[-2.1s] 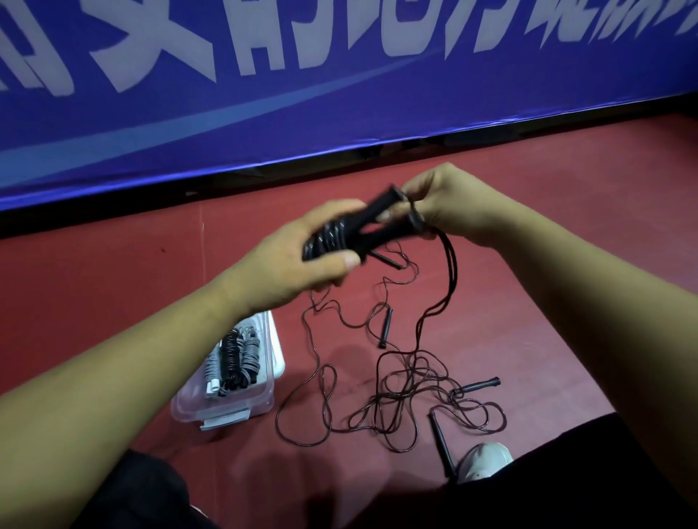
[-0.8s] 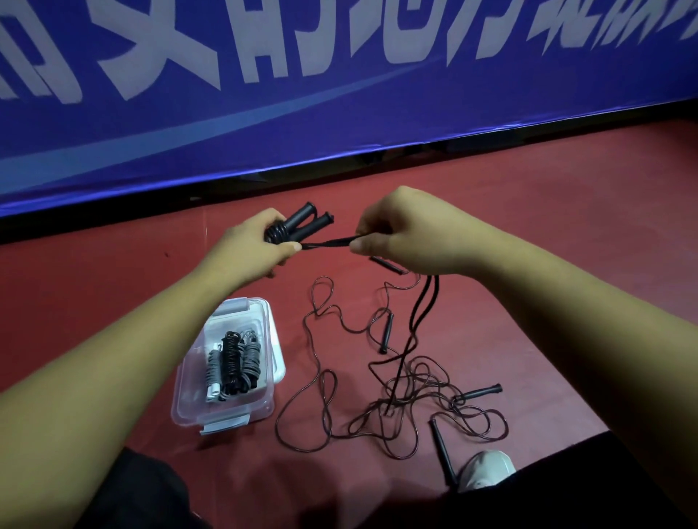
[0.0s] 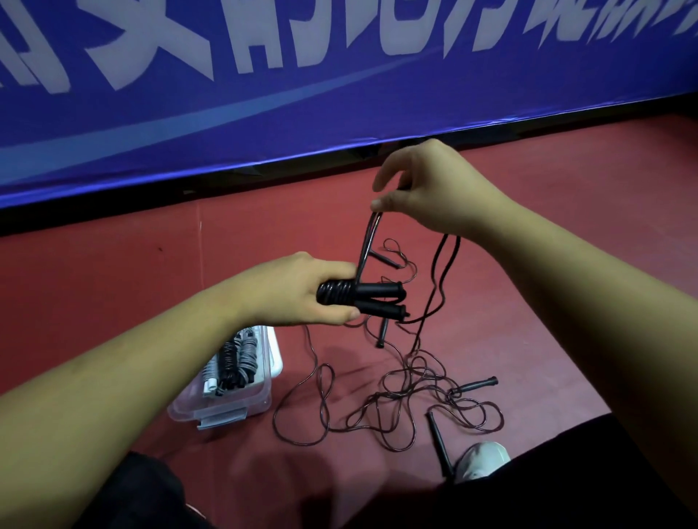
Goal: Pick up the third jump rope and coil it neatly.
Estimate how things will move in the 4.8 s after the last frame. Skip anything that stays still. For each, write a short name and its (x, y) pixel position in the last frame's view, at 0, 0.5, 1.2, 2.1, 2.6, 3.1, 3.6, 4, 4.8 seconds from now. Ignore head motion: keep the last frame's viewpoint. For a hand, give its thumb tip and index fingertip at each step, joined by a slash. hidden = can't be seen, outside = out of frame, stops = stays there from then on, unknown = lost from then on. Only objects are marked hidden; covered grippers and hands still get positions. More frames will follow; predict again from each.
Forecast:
black jump rope: (354, 294) (338, 235) (293, 199) (323, 243) (338, 279) (357, 298) (332, 239) (273, 201) (331, 298)
left hand: (359, 311)/(352, 298) (351, 257)/(347, 227) (300, 185)/(300, 181) (339, 265)/(320, 242) (344, 294)/(329, 270) (369, 317)/(362, 306) (339, 226)/(348, 211) (281, 182)/(279, 182) (347, 291)/(351, 289)
right hand: (368, 200)/(378, 197) (395, 236)/(390, 250) (358, 209)/(361, 214) (342, 228)/(354, 235) (370, 268)/(367, 255) (374, 273)/(375, 277) (362, 244)/(361, 265) (361, 217)/(371, 237) (346, 192)/(363, 205)

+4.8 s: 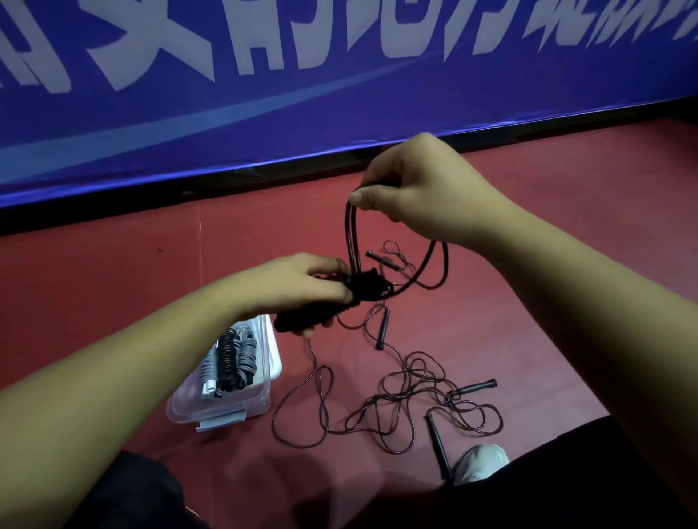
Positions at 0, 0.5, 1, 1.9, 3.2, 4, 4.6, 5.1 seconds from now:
black jump rope: (333, 300) (344, 296) (318, 258) (314, 279) (305, 253) (307, 288) (329, 297) (308, 278)
left hand: (348, 293)/(353, 291) (375, 267)/(374, 296) (337, 219)/(352, 240) (352, 263)/(348, 259) (323, 199)/(343, 223) (355, 258)/(353, 264) (377, 293)/(366, 298) (341, 233)/(348, 219)
right hand: (349, 194)/(366, 208) (385, 242)/(392, 250) (371, 239)/(383, 258) (367, 229)/(371, 225) (362, 235)/(366, 255) (355, 231)/(363, 230) (343, 241)/(368, 242) (352, 231)/(361, 259)

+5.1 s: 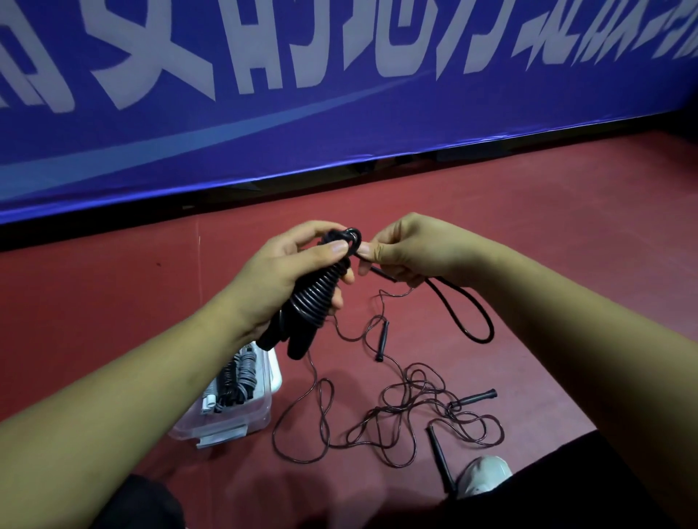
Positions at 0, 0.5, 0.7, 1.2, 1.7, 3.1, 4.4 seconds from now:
black jump rope: (312, 292) (287, 274) (302, 261) (335, 288) (321, 291) (311, 283) (300, 275)
left hand: (344, 249)/(351, 235) (329, 238)/(319, 231) (333, 274)/(321, 249) (375, 298)/(347, 295) (346, 234)/(356, 231) (327, 223)/(340, 224) (315, 200)/(335, 226)
right hand: (355, 247)/(363, 273) (357, 256)/(365, 268) (356, 269)/(358, 274) (346, 253)/(361, 252) (355, 246)/(370, 255) (346, 225)/(349, 225) (368, 207)/(340, 208)

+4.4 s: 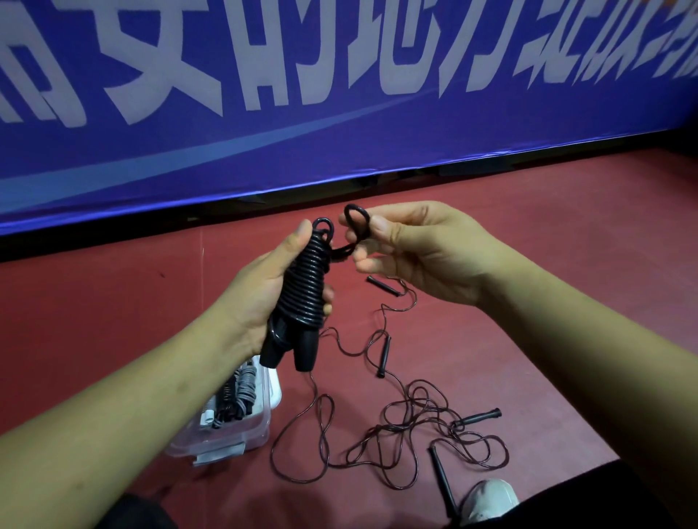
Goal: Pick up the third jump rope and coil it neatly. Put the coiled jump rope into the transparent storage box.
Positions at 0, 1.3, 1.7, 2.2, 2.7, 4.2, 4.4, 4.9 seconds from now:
black jump rope: (301, 294) (303, 303) (304, 307) (294, 279) (235, 285) (213, 373) stops
left hand: (317, 221)/(336, 245) (333, 256)/(338, 246) (349, 292)/(341, 276) (292, 258)/(306, 240) (220, 276)/(229, 260) (301, 334)/(303, 335) (335, 368)/(334, 372) (324, 462)/(338, 434)
right hand: (370, 228)/(342, 228) (347, 257)/(351, 252) (334, 264)/(346, 274) (320, 250)/(329, 231) (240, 303)/(248, 291) (341, 365)/(351, 345) (363, 400)/(379, 376) (383, 432)/(378, 424)

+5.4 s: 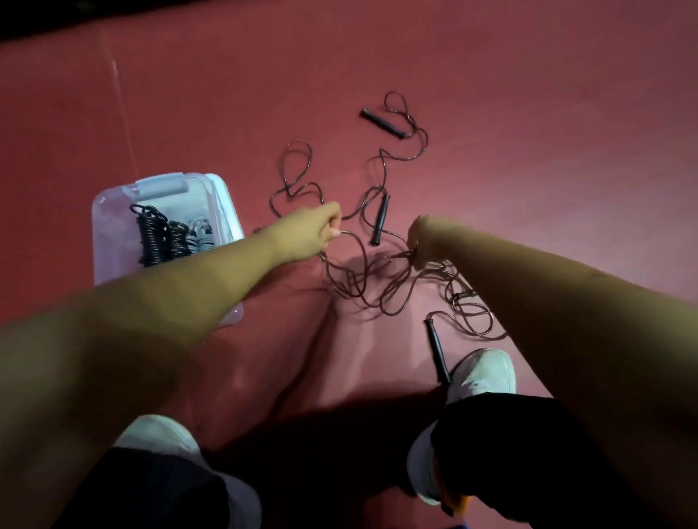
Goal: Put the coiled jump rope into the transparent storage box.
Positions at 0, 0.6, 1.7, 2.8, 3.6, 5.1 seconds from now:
dark brown jump rope with black handles: (347, 256) (375, 221) (362, 230) (342, 156) (417, 136) (368, 197)
left hand: (334, 233)/(330, 232) (276, 127)/(272, 150) (363, 47)/(360, 5) outside/(255, 44) outside/(299, 4) outside/(277, 97)
right hand: (412, 270)/(415, 251) outside outside/(435, 13) (563, 104)/outside (504, 80)/outside (370, 60)/(347, 43)

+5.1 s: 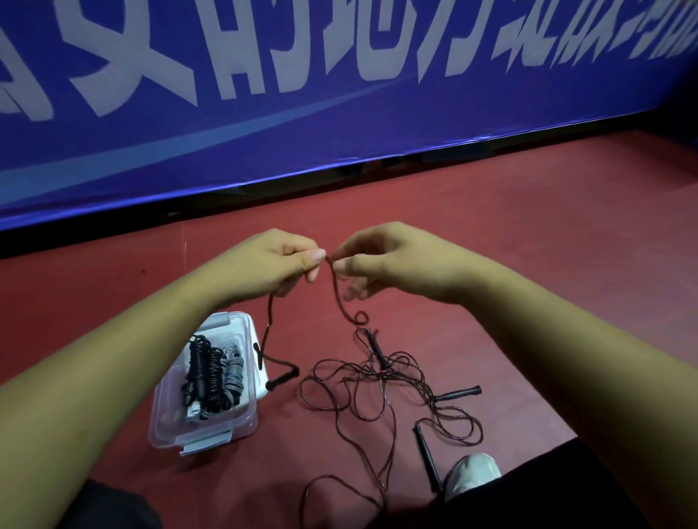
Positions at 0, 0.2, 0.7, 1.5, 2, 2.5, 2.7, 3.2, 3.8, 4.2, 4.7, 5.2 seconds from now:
dark brown jump rope with black handles: (347, 311) (354, 302) (362, 315) (406, 261) (412, 267) (360, 307) (362, 287) (324, 275) (315, 277) (330, 327) (313, 293) (319, 321)
left hand: (330, 248)/(313, 277) (322, 245)/(308, 276) (319, 274)/(304, 297) (261, 292)/(259, 295) (282, 283)/(279, 301) (334, 265)/(336, 266) (310, 230)/(301, 232) (238, 229)/(238, 236) (238, 206)/(232, 216) (293, 233)/(303, 245) (253, 219)/(252, 230) (328, 240)/(333, 254)
right hand: (339, 269)/(334, 262) (342, 248)/(342, 257) (344, 293)/(338, 257) (462, 191)/(458, 209) (471, 204)/(460, 224) (352, 260)/(356, 278) (367, 270)/(377, 282) (375, 280)/(389, 301) (410, 293)/(420, 304) (348, 275)/(354, 293) (402, 282)/(410, 292) (340, 255)/(347, 270)

